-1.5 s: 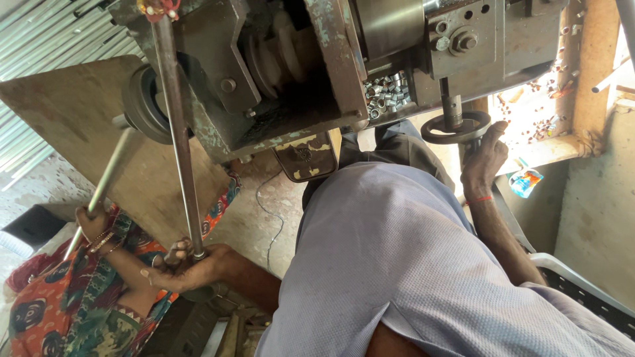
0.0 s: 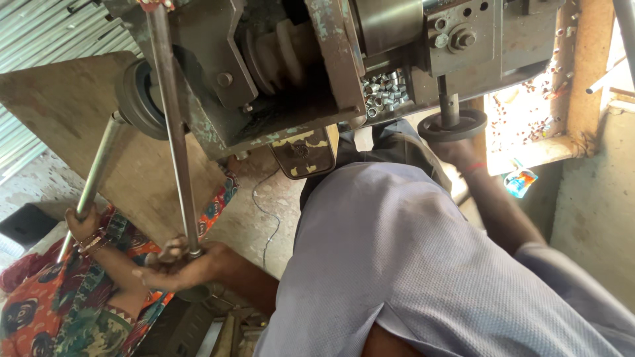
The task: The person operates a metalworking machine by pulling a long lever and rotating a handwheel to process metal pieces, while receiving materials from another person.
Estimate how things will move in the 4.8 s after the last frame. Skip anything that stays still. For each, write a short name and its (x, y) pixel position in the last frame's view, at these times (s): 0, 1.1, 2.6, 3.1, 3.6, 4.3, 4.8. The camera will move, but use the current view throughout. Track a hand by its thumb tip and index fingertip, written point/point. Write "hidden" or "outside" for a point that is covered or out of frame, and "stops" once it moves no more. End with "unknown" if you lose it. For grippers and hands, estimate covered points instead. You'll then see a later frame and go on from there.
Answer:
left hand: (141, 276)/(157, 255) (141, 272)/(153, 254) (136, 272)/(151, 255) (140, 270)/(153, 253) (140, 271)/(154, 253) (138, 271)/(153, 254) (162, 275)/(180, 255)
right hand: (422, 134)/(422, 130) (501, 122)/(463, 145) (445, 138)/(437, 131) (476, 124)/(451, 139) (505, 116)/(468, 142) (430, 143)/(424, 143) (414, 131)/(414, 125)

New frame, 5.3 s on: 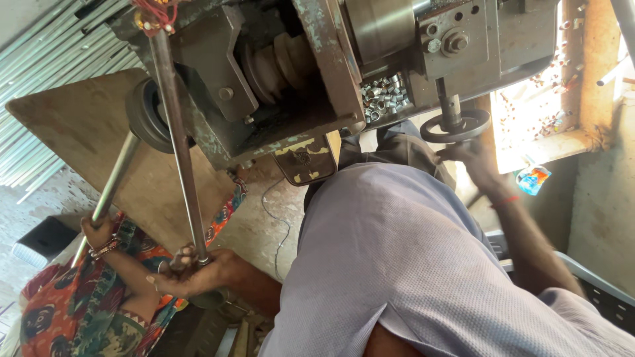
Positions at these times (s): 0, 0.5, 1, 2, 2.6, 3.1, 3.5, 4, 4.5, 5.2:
left hand: (148, 281)/(163, 265) (150, 281)/(164, 265) (154, 281)/(162, 265) (151, 281)/(161, 265) (167, 285)/(178, 265) (151, 282)/(163, 265) stops
right hand: (447, 144)/(437, 143) (455, 133)/(445, 148) (502, 125)/(461, 141) (456, 127)/(454, 129) (435, 131)/(442, 126) (429, 140)/(427, 133) (499, 120)/(462, 131) (504, 120)/(472, 140) (466, 131)/(458, 134) (447, 130)/(433, 139)

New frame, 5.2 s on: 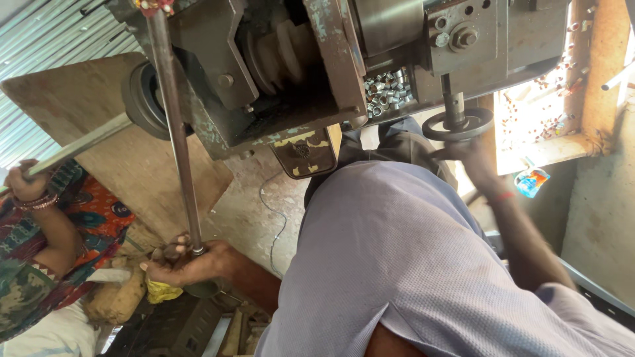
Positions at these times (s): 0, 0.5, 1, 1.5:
right hand: (450, 128)/(434, 137) (473, 124)/(453, 129) (489, 121)/(496, 122) (434, 124)/(437, 115)

